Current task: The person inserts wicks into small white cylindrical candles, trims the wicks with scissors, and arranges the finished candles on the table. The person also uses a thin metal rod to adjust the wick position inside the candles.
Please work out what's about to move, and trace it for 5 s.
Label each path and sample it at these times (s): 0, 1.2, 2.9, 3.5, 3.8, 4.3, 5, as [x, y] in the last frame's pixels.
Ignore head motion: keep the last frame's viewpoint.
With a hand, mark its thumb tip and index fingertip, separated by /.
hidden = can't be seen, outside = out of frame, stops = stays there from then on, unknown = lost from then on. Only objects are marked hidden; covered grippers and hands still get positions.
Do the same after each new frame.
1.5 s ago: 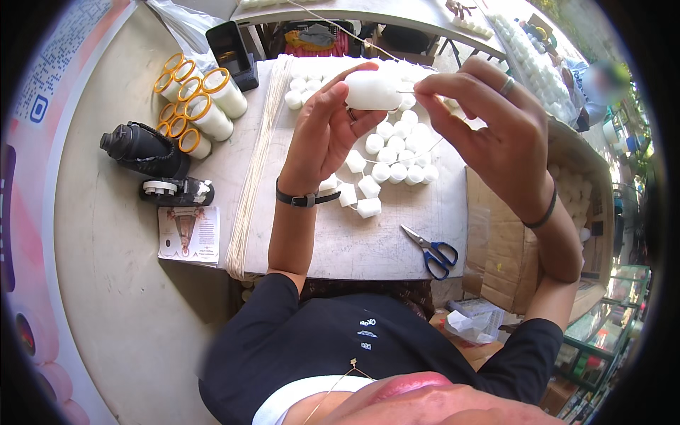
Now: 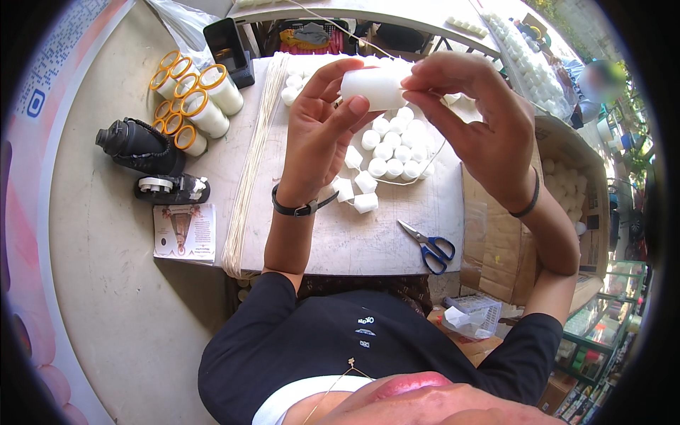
small white cylindrical candle: [374, 88] [389, 115] hidden [377, 154] [391, 155] [384, 156] [373, 158]
long white wick string: [406, 89] [404, 89] hidden [472, 138] [439, 208] [269, 190] [420, 118]
left hand: [358, 99]/[355, 59] [405, 133]/[392, 78] [408, 138]/[424, 137] [369, 133]/[371, 106] [382, 136]/[374, 94] [380, 159]/[363, 102] [373, 137]/[332, 69]
right hand: [418, 98]/[420, 63] [432, 62]/[410, 62] unknown

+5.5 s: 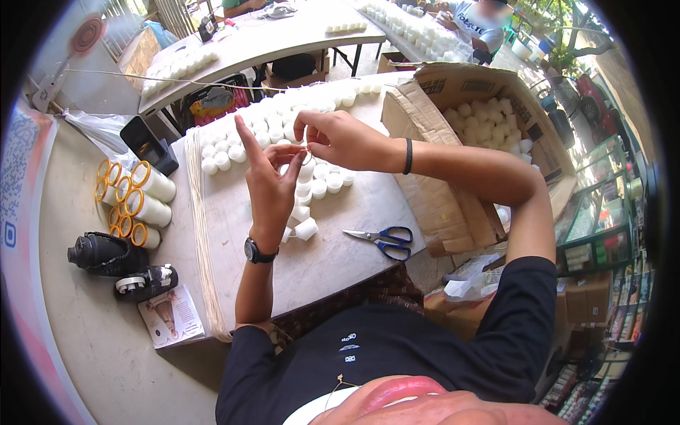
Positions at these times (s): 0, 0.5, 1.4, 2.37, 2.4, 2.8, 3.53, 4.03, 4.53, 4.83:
small white cylindrical candle: [305, 168] [294, 169] [284, 179] [289, 169] [288, 169] [277, 183] [273, 186] [274, 186] [255, 174] [259, 177]
long white wick string: [306, 152] [299, 150] [278, 125] [296, 118] [296, 117] [286, 110] [259, 95] [261, 95] [273, 104] [300, 117]
left hand: [302, 153]/[237, 117] [290, 149]/[237, 124] [285, 154]/[248, 117] [293, 158]/[270, 115] [293, 158]/[270, 115] [282, 156]/[277, 137] [262, 145]/[263, 144] [258, 145]/[263, 145] [246, 151]/[254, 155] [256, 156]/[257, 153]
right hand: [308, 146]/[305, 136] [299, 129]/[292, 142] outside outside outside outside outside outside unknown

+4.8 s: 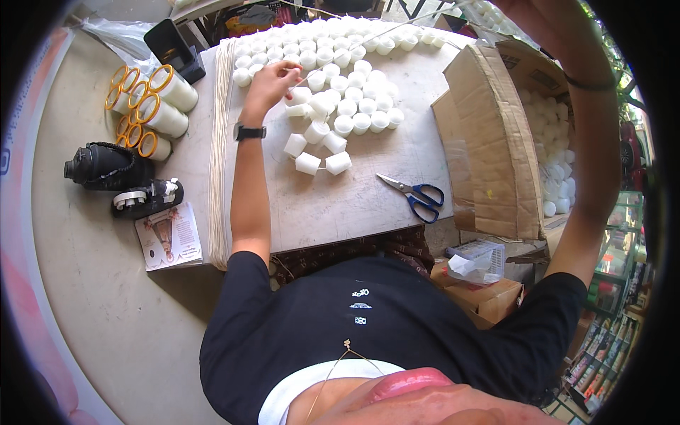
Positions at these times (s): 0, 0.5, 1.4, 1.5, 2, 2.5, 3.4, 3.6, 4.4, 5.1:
small white cylindrical candle: [299, 96] [312, 97] hidden hidden hidden hidden hidden hidden hidden hidden
small white cylindrical candle: hidden hidden [353, 39] [352, 41] [362, 44] [360, 44] [377, 45] [377, 43] [376, 43] [369, 38]
long white wick string: [372, 39] [410, 102] [398, 37] [396, 40] [410, 45] [404, 39] [423, 45] [424, 44] [407, 37] [403, 36]
left hand: [301, 72]/[301, 70] [327, 90]/[309, 78] [318, 34]/[356, 16] [321, 36]/[357, 16] [341, 40]/[357, 20] [344, 43]/[356, 23] [360, 44]/[368, 22] [360, 45]/[370, 22] [371, 49]/[367, 18] [362, 42]/[364, 13]
right hand: outside [491, 29]/[452, 30] [435, 52]/[434, 35] [433, 53]/[432, 37] [414, 51]/[419, 40] [406, 49]/[412, 34] [409, 48]/[415, 36] [411, 50]/[418, 36] [413, 53]/[418, 43] [415, 45]/[417, 29]

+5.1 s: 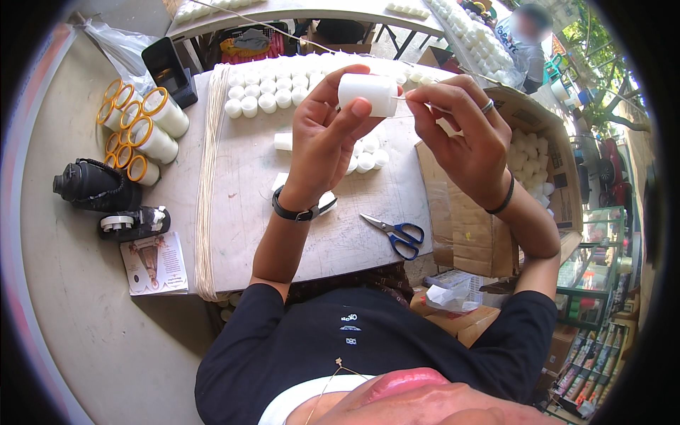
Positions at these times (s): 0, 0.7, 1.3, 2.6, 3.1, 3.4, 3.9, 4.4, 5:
small white cylindrical candle: [368, 95] [368, 95] [382, 108] [335, 109] [334, 116] [330, 118] [342, 111] [367, 121] [366, 121]
long white wick string: [402, 98] [396, 131] [391, 159] [389, 86] [388, 101] [386, 102] [399, 99] [385, 124] [394, 127]
left hand: [362, 101]/[364, 66] [391, 117]/[342, 67] [399, 128]/[361, 80] [372, 107]/[355, 73] [380, 108]/[369, 96] [379, 112]/[370, 91] [388, 123]/[345, 82] [390, 131]/[355, 110] [393, 134]/[361, 102]
right hand: [411, 106]/[416, 93] [402, 104]/[390, 101] [406, 103]/[376, 100] [409, 92]/[400, 86] [404, 108]/[396, 95] [409, 108]/[399, 100] [409, 107]/[405, 92] [390, 132]/[398, 119] [392, 137]/[395, 120]

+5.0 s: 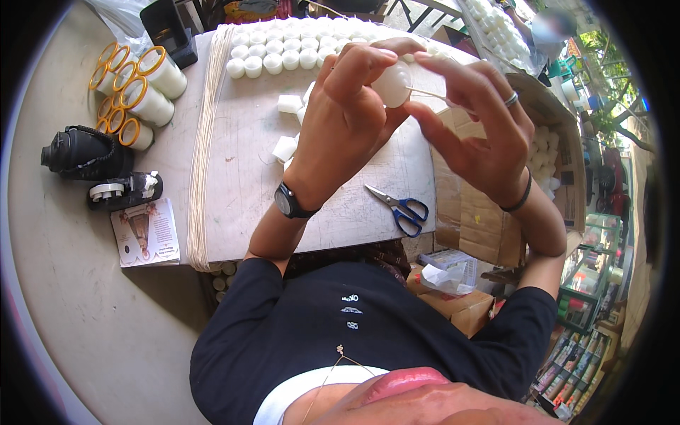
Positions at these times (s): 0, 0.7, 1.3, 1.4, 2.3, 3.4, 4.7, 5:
small white cylindrical candle: [391, 84] [396, 86] [385, 77] [356, 56] [365, 50] [392, 63] hidden hidden
long white wick string: [425, 93] [415, 90] [415, 78] [413, 52] [411, 54] [433, 69] [396, 160] [497, 75]
left hand: [417, 102]/[391, 61] [420, 102]/[393, 53] [405, 92]/[379, 32] [389, 71]/[342, 8] [323, 30]/[365, 19] [361, 46]/[393, 34] [410, 106]/[420, 77] [415, 102]/[428, 87]
right hand: [421, 104]/[428, 85] [420, 97]/[424, 86] [434, 83]/[441, 56] [450, 68]/[457, 40] [444, 64]/[450, 50] [438, 71]/[432, 48] [410, 86]/[406, 72] [534, 54]/[496, 31]

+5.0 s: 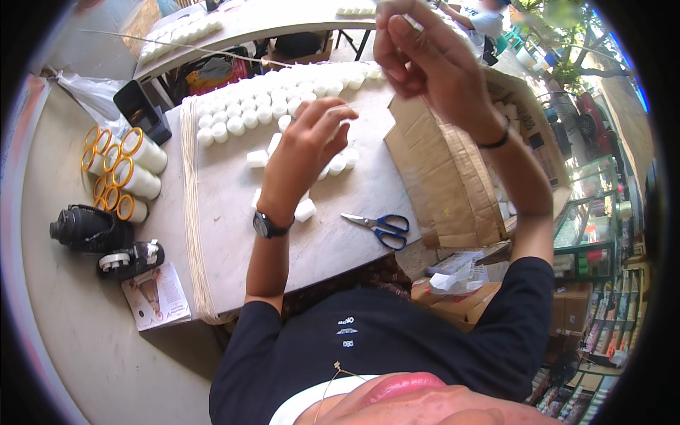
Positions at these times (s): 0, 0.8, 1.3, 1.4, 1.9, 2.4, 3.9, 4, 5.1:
small white cylindrical candle: hidden hidden [293, 126] [276, 141] [292, 135] [289, 139] [296, 138] [296, 138] [289, 146]
long white wick string: [380, 81] [315, 100] [291, 108] [274, 121] [308, 117] [289, 78] [298, 86] stops
left hand: [348, 128]/[354, 112] [274, 117]/[303, 101] [282, 104]/[292, 89] [271, 124]/[262, 113] [273, 125]/[280, 111] [285, 123]/[281, 118] [289, 121]/[254, 107] [288, 123]/[255, 108] [285, 130]/[259, 99]

